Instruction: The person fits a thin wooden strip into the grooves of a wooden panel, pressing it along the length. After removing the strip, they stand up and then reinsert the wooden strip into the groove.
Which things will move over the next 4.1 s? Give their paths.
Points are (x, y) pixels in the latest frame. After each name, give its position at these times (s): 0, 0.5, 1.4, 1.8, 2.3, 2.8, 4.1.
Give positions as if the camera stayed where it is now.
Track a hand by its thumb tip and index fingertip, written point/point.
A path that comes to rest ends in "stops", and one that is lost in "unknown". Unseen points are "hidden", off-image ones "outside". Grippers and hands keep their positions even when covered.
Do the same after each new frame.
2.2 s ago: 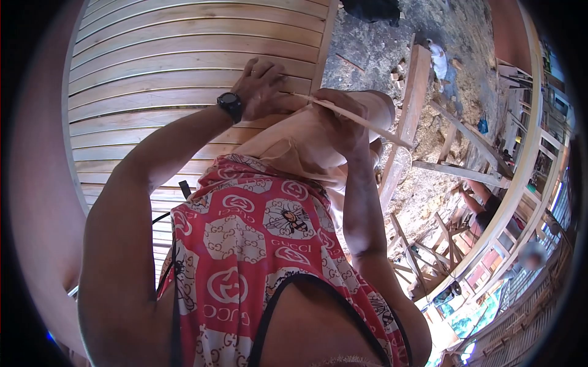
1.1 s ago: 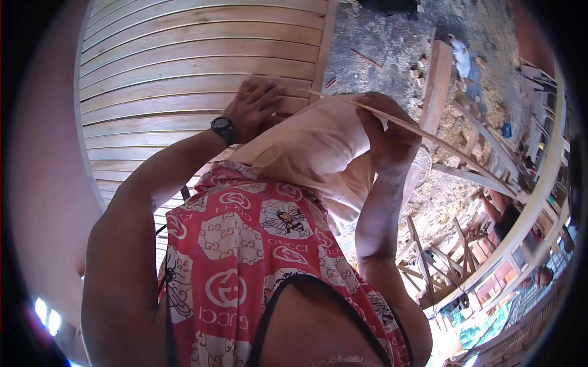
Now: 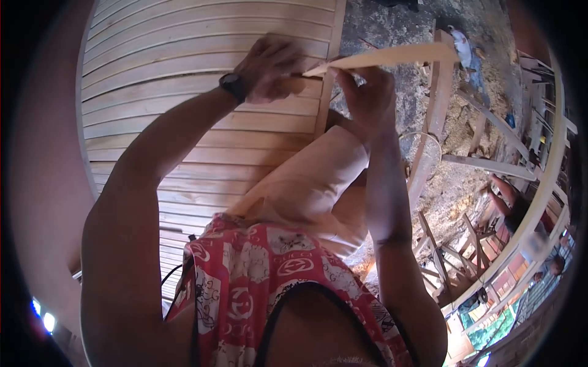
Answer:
thin wooden strip: (367, 59) (359, 58) (358, 54) (356, 51) (385, 48) (359, 85) (361, 103)
left hand: (287, 87)/(305, 63) (288, 87)/(300, 66) (292, 87)/(305, 63) (292, 86)/(296, 75) (297, 99)/(294, 88) (295, 112)/(297, 90) (295, 127)/(293, 98)
right hand: (336, 69)/(335, 64) (325, 72)/(327, 65) (324, 78)/(327, 65) (327, 76)/(326, 65) (344, 69)/(345, 59) (323, 99)/(326, 92) (333, 120)/(332, 113)

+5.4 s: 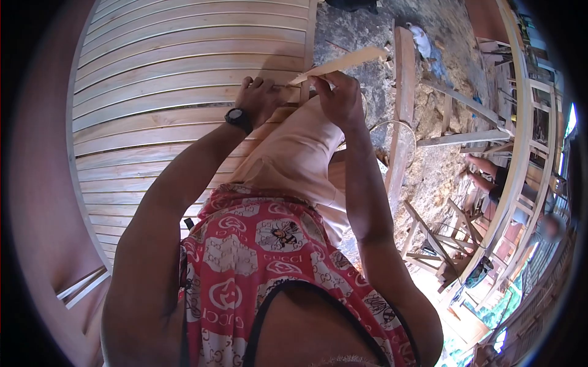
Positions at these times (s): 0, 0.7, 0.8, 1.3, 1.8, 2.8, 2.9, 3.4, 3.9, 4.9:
thin wooden strip: (334, 65) (332, 91) (331, 92) (332, 94) (332, 92) (332, 116) (333, 116) (336, 125) (337, 128) (417, 183)
left hand: (281, 104)/(277, 96) (280, 121)/(277, 95) (278, 121)/(276, 94) (279, 117)/(277, 94) (278, 116)/(277, 103) (274, 137)/(275, 107) (275, 138)/(276, 106) (274, 136)/(276, 107) (276, 142)/(279, 130) (275, 151)/(271, 150)
right hand: (314, 79)/(312, 73) (311, 99)/(309, 95) (311, 99)/(308, 94) (311, 101)/(309, 97) (310, 102)/(309, 96) (310, 120)/(309, 115) (309, 120)/(308, 116) (309, 127)/(308, 116) (307, 126)/(308, 120) (425, 197)/(418, 183)

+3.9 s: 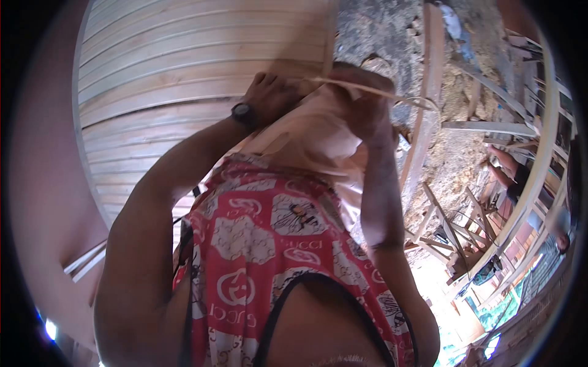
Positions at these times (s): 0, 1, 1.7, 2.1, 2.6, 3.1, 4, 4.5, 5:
thin wooden strip: (366, 89) (450, 163) (454, 171) (455, 159) (391, 120) (347, 92) (360, 81) (352, 114) (346, 109)
left hand: (294, 104)/(298, 91) (293, 114)/(289, 113) (279, 123)/(286, 89) (277, 120)/(284, 85) (286, 113)/(295, 83) (300, 100)/(296, 88) (290, 100)/(296, 92) (284, 120)/(282, 101) (284, 130)/(289, 111)
right hand: (330, 84)/(332, 77) (460, 181)/(451, 164) (458, 192)/(450, 168) (450, 157)/(451, 150) (367, 127)/(368, 121) (324, 110)/(325, 104) (329, 100)/(330, 91) (320, 132)/(321, 124) (318, 129)/(318, 120)

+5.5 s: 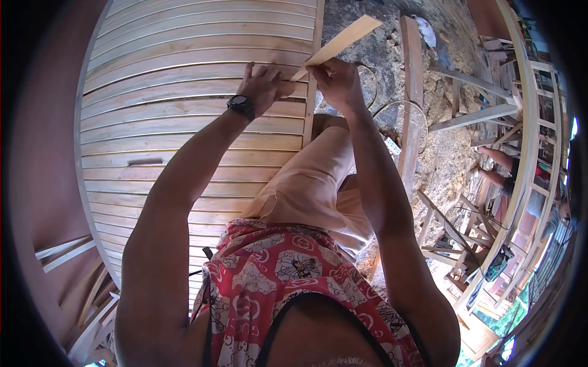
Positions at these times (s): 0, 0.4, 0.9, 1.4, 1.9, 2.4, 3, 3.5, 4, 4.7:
thin wooden strip: (333, 48) (334, 49) (334, 47) (346, 43) (333, 67) (334, 67) (337, 69) (343, 53) (335, 47) (332, 47)
left hand: (281, 94)/(280, 77) (278, 92)/(279, 78) (278, 94)/(281, 80) (280, 94)/(280, 75) (277, 113)/(285, 91) (276, 113)/(285, 95) (276, 114)/(285, 96) (281, 92)/(284, 72) (283, 94)/(288, 77) (286, 92)/(287, 76)
right hand: (309, 67)/(309, 63) (310, 69)/(309, 64) (312, 65)/(311, 60) (327, 60)/(327, 55) (312, 87)/(313, 82) (312, 87)/(311, 82) (314, 86)/(314, 81) (319, 68)/(321, 63) (314, 67)/(314, 63) (310, 81)/(311, 71)

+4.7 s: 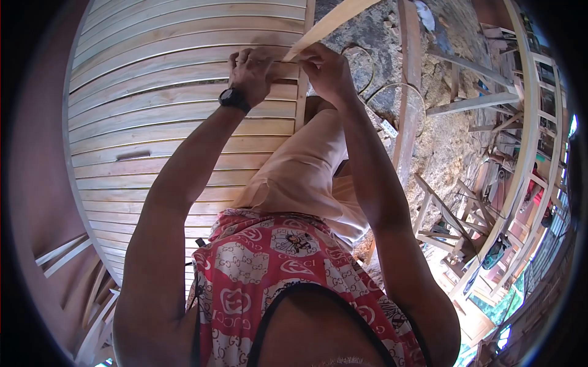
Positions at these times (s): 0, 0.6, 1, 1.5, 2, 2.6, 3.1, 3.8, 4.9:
thin wooden strip: (325, 26) (350, 8) (347, 47) (343, 53) (336, 52) (332, 50) (333, 52) (333, 55) (339, 83)
left hand: (276, 75)/(277, 57) (292, 77)/(297, 60) (283, 101)/(278, 68) (280, 99)/(275, 68) (280, 96)/(276, 68) (283, 95)/(279, 71) (282, 93)/(279, 71) (272, 81)/(257, 72) (270, 115)/(281, 96)
right hand: (301, 61)/(303, 51) (323, 32)/(321, 28) (323, 64)/(319, 57) (312, 71)/(308, 68) (305, 72)/(304, 69) (302, 70)/(300, 66) (297, 73)/(300, 65) (303, 75)/(304, 62) (308, 94)/(307, 90)

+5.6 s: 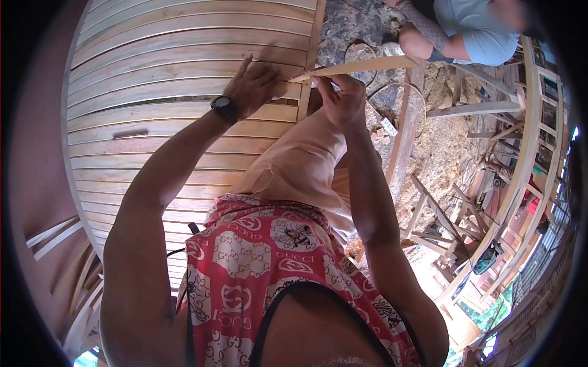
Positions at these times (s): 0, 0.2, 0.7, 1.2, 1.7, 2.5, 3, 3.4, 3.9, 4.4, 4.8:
thin wooden strip: (347, 68) (347, 68) (345, 71) (365, 72) (342, 93) (340, 93) (340, 92) (340, 92) (339, 93) (344, 103) (330, 122)
left hand: (271, 98)/(282, 77) (269, 98)/(280, 77) (269, 97)/(281, 77) (272, 98)/(279, 77) (266, 117)/(273, 88) (267, 116)/(279, 95) (267, 115)/(278, 94) (266, 114)/(277, 96) (268, 113)/(278, 95) (265, 115)/(279, 97) (263, 134)/(273, 111)
right hand: (315, 78)/(315, 73) (315, 77)/(314, 73) (311, 79)/(312, 74) (326, 79)/(325, 72) (307, 102)/(307, 96) (303, 101)/(305, 98) (306, 99)/(303, 92) (306, 98)/(303, 91) (308, 102)/(306, 95) (310, 118)/(308, 109) (301, 125)/(299, 119)

